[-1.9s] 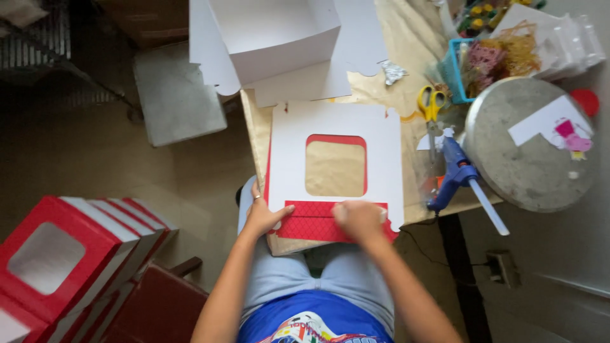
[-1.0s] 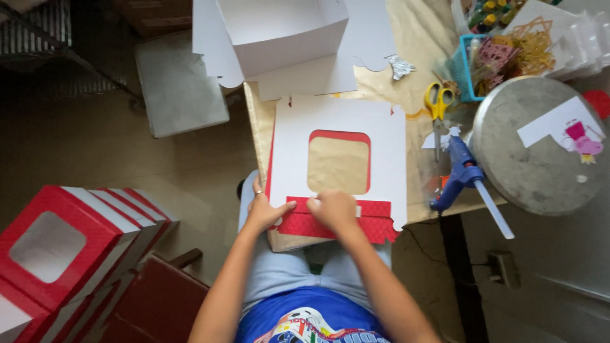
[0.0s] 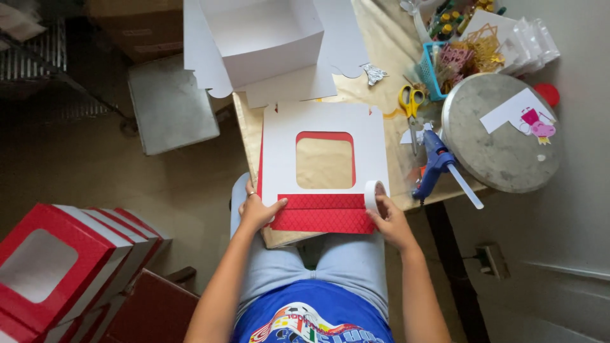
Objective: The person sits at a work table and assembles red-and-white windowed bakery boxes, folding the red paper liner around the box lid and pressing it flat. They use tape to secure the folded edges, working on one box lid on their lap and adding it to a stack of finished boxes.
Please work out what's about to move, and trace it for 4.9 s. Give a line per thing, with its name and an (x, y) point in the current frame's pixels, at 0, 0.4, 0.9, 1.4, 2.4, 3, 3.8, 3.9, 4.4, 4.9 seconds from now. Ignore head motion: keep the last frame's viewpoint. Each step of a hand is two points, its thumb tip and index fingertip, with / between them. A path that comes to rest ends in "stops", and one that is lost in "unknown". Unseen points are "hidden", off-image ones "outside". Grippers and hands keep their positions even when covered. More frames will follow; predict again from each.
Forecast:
white tape roll: (376, 199) (384, 197) (357, 220) (343, 225) (332, 234) (334, 235) (327, 232) (327, 230) (325, 229) (376, 217)
left hand: (285, 202)/(248, 177) (285, 203)/(250, 178) (301, 206)/(266, 181) (347, 256)/(335, 193) (332, 262)/(333, 211) (331, 257)/(336, 216) (321, 223)/(318, 208) (318, 221)/(316, 210) (316, 215)/(315, 203) (301, 220)/(304, 215)
right hand: (374, 208)/(373, 201) (381, 210)/(377, 199) (389, 220)/(366, 210) (368, 216)/(349, 215) (332, 267)/(338, 210) (333, 262)/(342, 217) (327, 259)/(337, 210) (325, 258)/(335, 209) (336, 224)/(332, 221) (366, 214)/(361, 225)

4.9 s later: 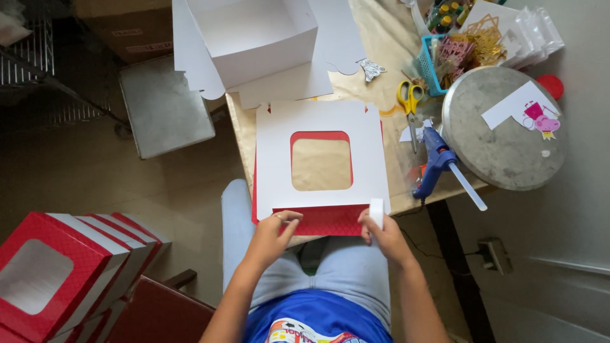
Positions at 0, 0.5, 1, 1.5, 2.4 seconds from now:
white and red windowed box lid: (321, 161) (320, 153) (307, 152) stops
white tape roll: (376, 217) (373, 210) (372, 190) (366, 185) (369, 183)
left hand: (300, 223)/(302, 217) (305, 209)/(308, 201) (303, 200)/(301, 200) (303, 200)/(286, 178) (303, 200)/(286, 180)
right hand: (366, 215)/(361, 225) (358, 189)/(366, 202) (375, 167)/(372, 177) (371, 159)/(368, 168) (379, 155)/(372, 164)

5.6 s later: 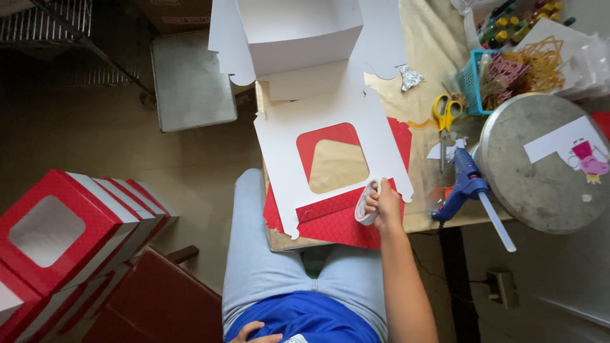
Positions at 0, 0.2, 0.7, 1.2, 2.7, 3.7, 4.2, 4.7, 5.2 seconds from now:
white tape roll: (368, 203) (361, 203) (310, 212) (303, 210) (318, 216) (354, 198) (337, 202) (296, 221) (349, 194)
left hand: outside/(272, 342) outside/(272, 340) (272, 341)/(278, 336) (273, 340)/(277, 334) (272, 338)/(278, 332) (270, 334)/(277, 328) (266, 342)/(277, 328) outside/(277, 328) (251, 337)/(268, 316)
right hand: (382, 177)/(372, 187) (376, 175)/(366, 185) (311, 188)/(307, 201) (301, 189)/(298, 203) (302, 215)/(319, 219) (341, 205)/(352, 201) (326, 214)/(336, 206) (291, 232)/(301, 226) (336, 203)/(344, 199)

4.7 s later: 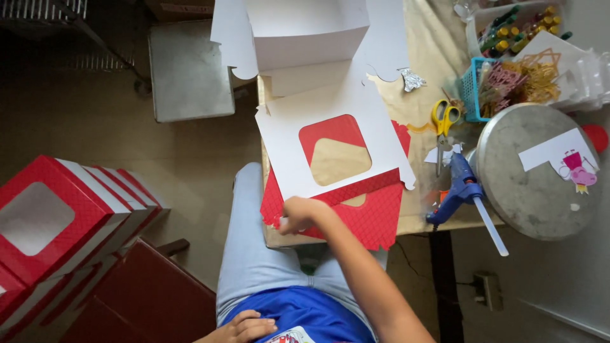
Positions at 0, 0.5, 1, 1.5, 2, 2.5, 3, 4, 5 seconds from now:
white and red windowed box lid: (335, 151) (336, 152) (342, 151) (343, 151) (345, 151) (355, 181) (310, 183) (306, 191) (305, 192)
white tape roll: (292, 220) (346, 196) (367, 181) (394, 184) (403, 196) (436, 276) (428, 199) (419, 212) (419, 212)
left hand: (254, 342)/(268, 328) (242, 336)/(260, 315) (336, 242)/(342, 208) (346, 240)/(336, 203) (340, 224)/(339, 198) (327, 234)/(339, 232) (270, 242)/(280, 235) (336, 267)/(344, 219) (331, 272)/(346, 222)
right hand: (287, 231)/(297, 225) (333, 204)/(341, 200) (351, 180)/(359, 183) (425, 169)/(406, 168) (435, 183)/(416, 183) (453, 262)/(429, 260) (430, 195)/(436, 192) (369, 229)/(362, 221) (329, 227)/(365, 202)

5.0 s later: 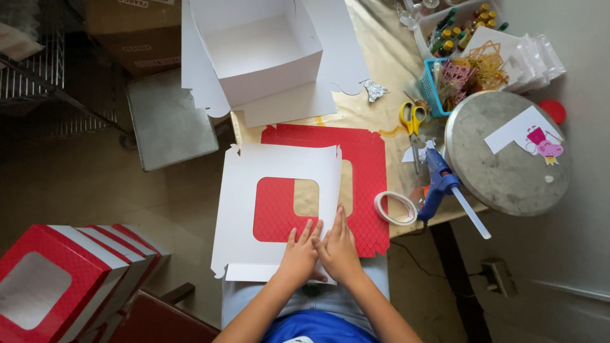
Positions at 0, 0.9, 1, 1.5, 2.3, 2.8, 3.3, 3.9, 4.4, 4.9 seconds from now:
white and red windowed box lid: (286, 210) (287, 210) (286, 210) (289, 211) (309, 186) (310, 178) (302, 183) (304, 179) (302, 180) (308, 178)
left hand: (325, 283)/(330, 231) (319, 275)/(325, 227) (315, 277)/(320, 228) (306, 246)/(294, 209) (353, 282)/(345, 234) (272, 236)/(277, 227) (283, 232)/(289, 231) (294, 228)/(293, 216) (289, 233)/(292, 204) (311, 249)/(306, 221)
right hand: (313, 238)/(342, 208) (308, 240)/(337, 212) (309, 240)/(337, 212) (306, 239)/(336, 211) (357, 242)/(357, 234) (366, 245)/(374, 223) (351, 231)/(342, 227) (326, 229)/(336, 203) (322, 229)/(322, 200) (305, 229)/(320, 199)

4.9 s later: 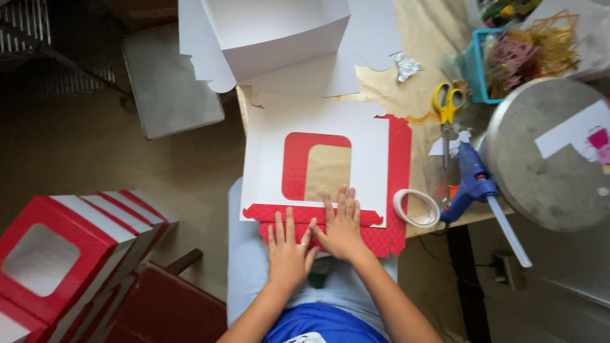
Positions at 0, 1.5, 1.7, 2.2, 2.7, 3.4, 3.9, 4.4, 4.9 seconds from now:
white tape roll: (417, 208) (419, 209) (419, 207) (368, 217) (353, 219) (345, 216) (328, 215) (411, 184) (427, 195)
left hand: (316, 248)/(311, 217) (313, 233)/(319, 211) (311, 235)/(317, 212) (309, 233)/(315, 211) (309, 231)/(316, 209) (309, 230)/(316, 207) (308, 229)/(316, 207) (307, 230)/(324, 209) (331, 221)/(321, 219)
right hand: (310, 223)/(328, 191) (379, 211)/(389, 193) (397, 217)/(414, 196) (364, 219)/(368, 209) (343, 227)/(348, 221) (336, 223)/(342, 219) (319, 220)/(328, 215) (391, 188)/(404, 180) (350, 219)/(359, 218)

